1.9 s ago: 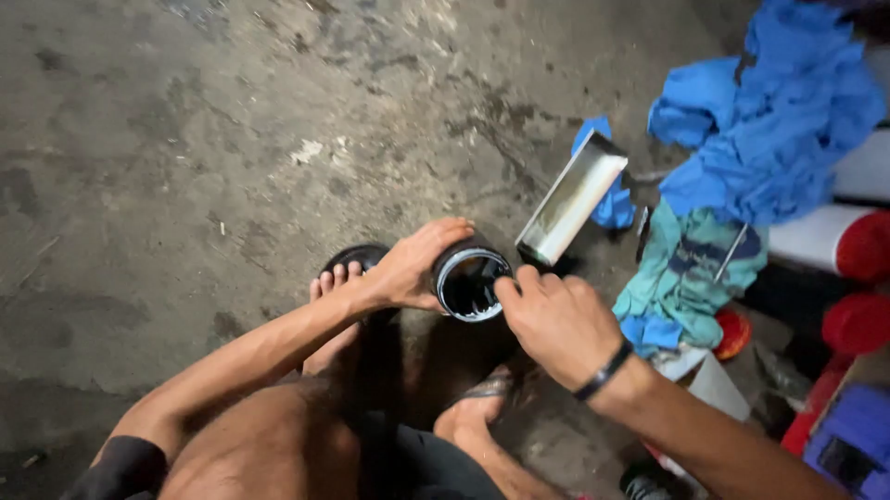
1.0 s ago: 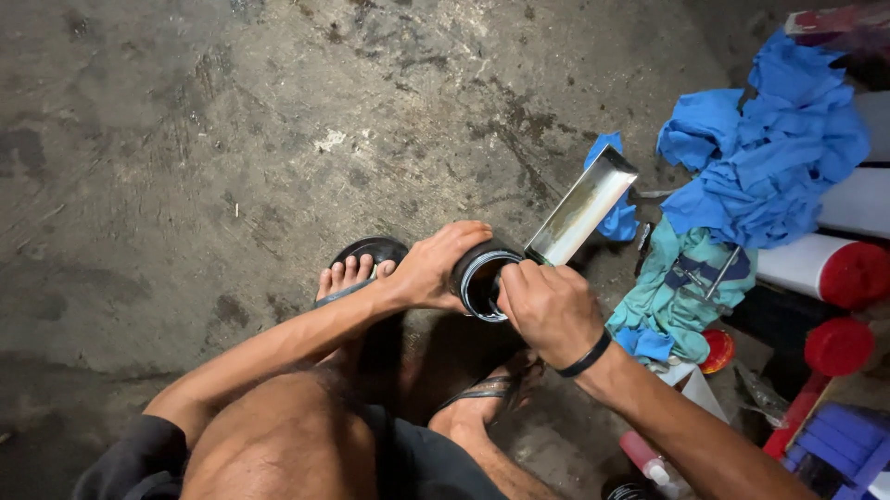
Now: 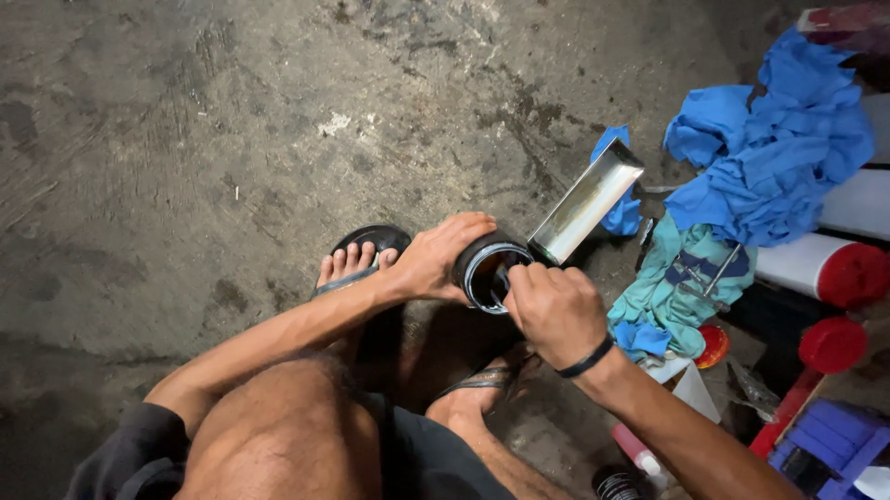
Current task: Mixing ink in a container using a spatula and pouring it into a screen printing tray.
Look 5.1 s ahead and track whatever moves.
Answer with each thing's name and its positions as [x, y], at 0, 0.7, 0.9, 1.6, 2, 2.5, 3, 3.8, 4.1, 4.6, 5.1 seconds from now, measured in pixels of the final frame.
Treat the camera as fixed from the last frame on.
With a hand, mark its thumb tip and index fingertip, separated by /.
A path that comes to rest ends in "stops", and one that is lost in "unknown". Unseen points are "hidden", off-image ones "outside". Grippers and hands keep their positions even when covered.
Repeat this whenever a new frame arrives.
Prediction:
right hand: [516, 282]/[527, 296] [509, 281]/[524, 293] [506, 284]/[522, 296] [497, 288]/[516, 300] [507, 292]/[521, 301] [501, 290]/[521, 303] [495, 291]/[515, 300] [520, 274]/[536, 289] [516, 283]/[530, 294] [504, 289]/[522, 301] [501, 286]/[521, 298]

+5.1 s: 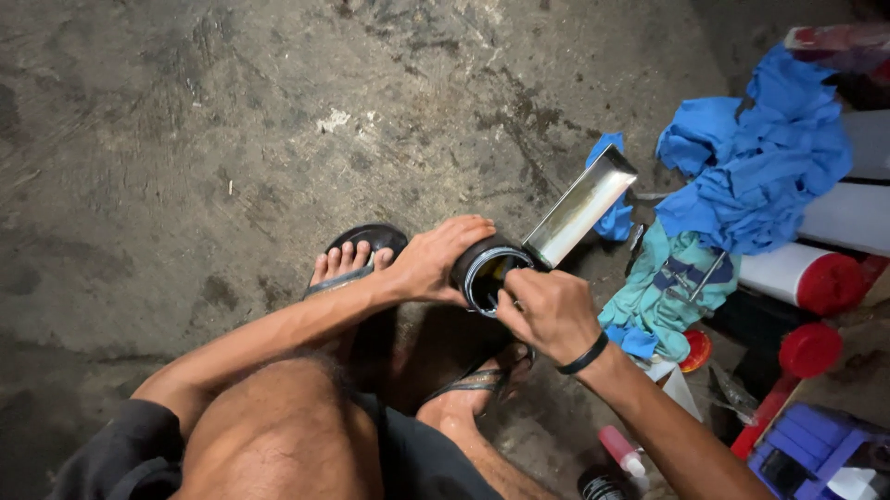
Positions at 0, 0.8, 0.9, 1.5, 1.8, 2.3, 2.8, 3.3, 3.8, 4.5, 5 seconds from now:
left hand: [478, 314]/[495, 231] [476, 314]/[495, 232] [474, 311]/[495, 230] [475, 312]/[494, 230] [478, 310]/[493, 232] [480, 305]/[493, 234] [477, 311]/[496, 234] [481, 304]/[495, 231] [481, 295]/[495, 233] [482, 297]/[495, 234] [482, 310]/[495, 231]
right hand: [501, 289]/[520, 301] [517, 272]/[531, 288] [511, 286]/[525, 298] [511, 281]/[524, 293] [529, 277]/[542, 286] [528, 281]/[536, 287] [515, 282]/[530, 294] [498, 291]/[510, 295] [489, 280]/[498, 286] [495, 292]/[505, 299] [517, 275]/[528, 290]

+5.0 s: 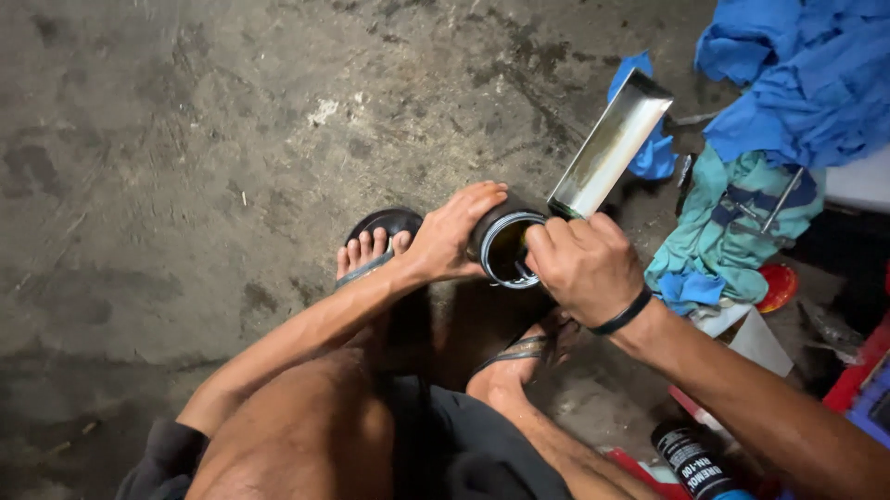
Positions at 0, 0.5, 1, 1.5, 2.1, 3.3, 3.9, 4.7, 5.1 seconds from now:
black ink jar: [509, 243] [509, 243] [510, 243] [517, 240] [554, 229] [758, 219] [748, 217] [730, 227] [710, 238]
long black spatula: [524, 260] [521, 253] [526, 248] [537, 241] [596, 253] outside outside outside outside
left hand: [504, 281]/[505, 195] [502, 282]/[506, 195] [501, 281]/[506, 194] [510, 280]/[513, 194] [511, 265]/[556, 186] [676, 268]/[797, 129] [673, 262]/[781, 126] [656, 266]/[763, 138] [644, 273]/[746, 153]
right hand: [532, 239]/[548, 253] [523, 234]/[544, 247] [536, 241]/[557, 252] [549, 235]/[569, 247] [586, 259]/[600, 260] outside outside outside outside

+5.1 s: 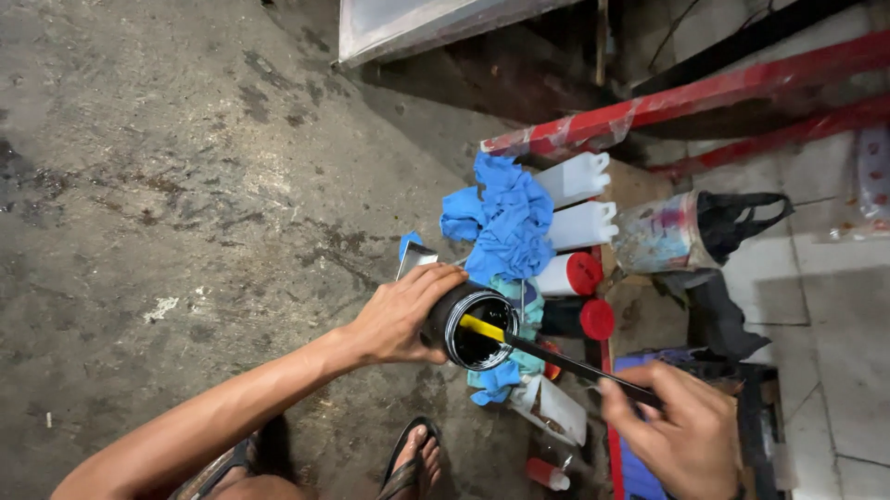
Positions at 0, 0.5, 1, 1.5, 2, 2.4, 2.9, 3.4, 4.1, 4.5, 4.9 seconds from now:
black ink jar: [469, 324] [419, 341] [409, 328] [418, 266] [414, 266] [406, 260] [408, 257] [409, 257] [410, 259] [417, 269] [398, 265]
long black spatula: [559, 361] [439, 355] [445, 342] [457, 322] [492, 311] [502, 308] [510, 307] [513, 308] [508, 310] [469, 310] [444, 333]
left hand: [446, 359]/[463, 274] [412, 372]/[419, 300] [391, 355]/[409, 291] [397, 294]/[435, 258] [400, 291]/[416, 232] [402, 295]/[404, 225] [400, 293]/[401, 223] [399, 292]/[399, 222] [400, 295]/[399, 224] [406, 301]/[407, 234] [391, 301]/[390, 232]
right hand: [607, 383]/[618, 387] [442, 353]/[452, 356] [448, 335]/[456, 339] [467, 332]/[474, 343] [534, 347]/[539, 350] [548, 351]/[558, 358] [556, 353]/[570, 355] [559, 354]/[574, 357] [556, 353]/[567, 358] [501, 335]/[508, 339] [472, 362]/[483, 358]

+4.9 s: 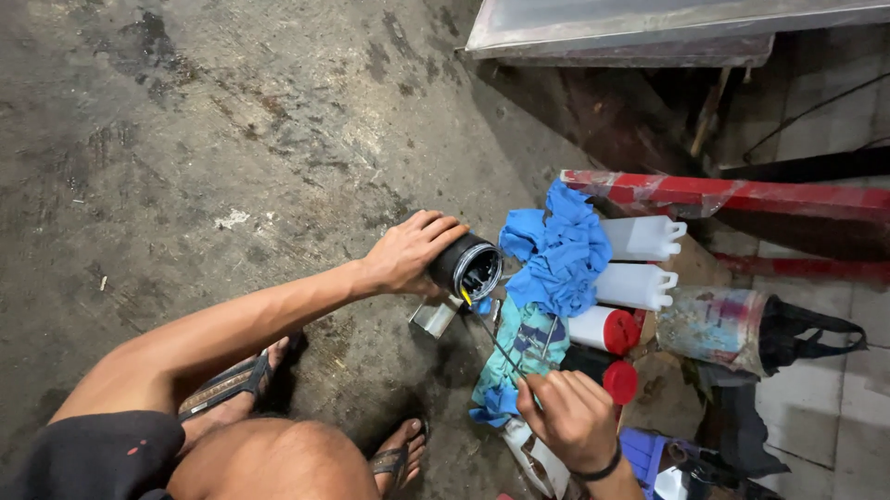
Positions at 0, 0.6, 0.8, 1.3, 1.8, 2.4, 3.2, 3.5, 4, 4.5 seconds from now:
black ink jar: [460, 261] [461, 263] [462, 263] [458, 266] [450, 254] [443, 248] [441, 254] [440, 263] stops
long black spatula: [496, 343] [506, 348] [506, 348] [541, 341] [480, 332] [487, 350] [499, 353] [476, 336] [490, 369] [470, 348]
left hand: [440, 293]/[466, 228] [440, 295]/[466, 228] [441, 293]/[466, 228] [439, 298]/[463, 231] [434, 290]/[464, 232] [427, 281]/[457, 229] [423, 289]/[455, 235] [425, 300]/[453, 241] [419, 296]/[448, 239] [420, 299]/[452, 249]
right hand: [517, 382]/[527, 382] [541, 404]/[553, 406] [545, 404]/[556, 408] [584, 388]/[593, 393] [492, 358]/[493, 366] [513, 395]/[512, 409] [525, 401]/[528, 412] [493, 369]/[492, 374] [517, 415]/[520, 420] [480, 375]/[479, 394]

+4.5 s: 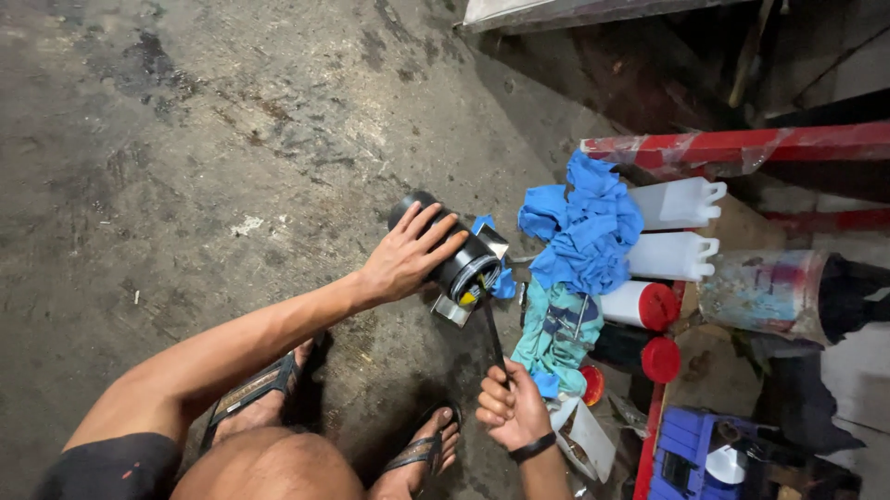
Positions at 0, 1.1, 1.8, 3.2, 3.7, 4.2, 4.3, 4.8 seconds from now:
black ink jar: [448, 251] [446, 248] [448, 249] [411, 315] [412, 337] [421, 340] [417, 340] [407, 333]
long black spatula: [492, 333] [515, 332] [479, 349] [438, 326] [435, 351] [441, 354] [446, 350] [444, 347]
left hand: [436, 287]/[463, 235] [434, 284]/[463, 236] [438, 258]/[464, 254] [405, 345]/[419, 280] [402, 377]/[414, 301] [412, 372]/[425, 307] [411, 372]/[425, 306] [395, 359]/[413, 297]
right hand: [504, 360]/[504, 380] [556, 372]/[557, 400] [513, 390]/[504, 387] [440, 345]/[439, 347] [431, 361]/[435, 367] [443, 360]/[441, 357] [455, 352]/[455, 346] [449, 337]/[453, 344]

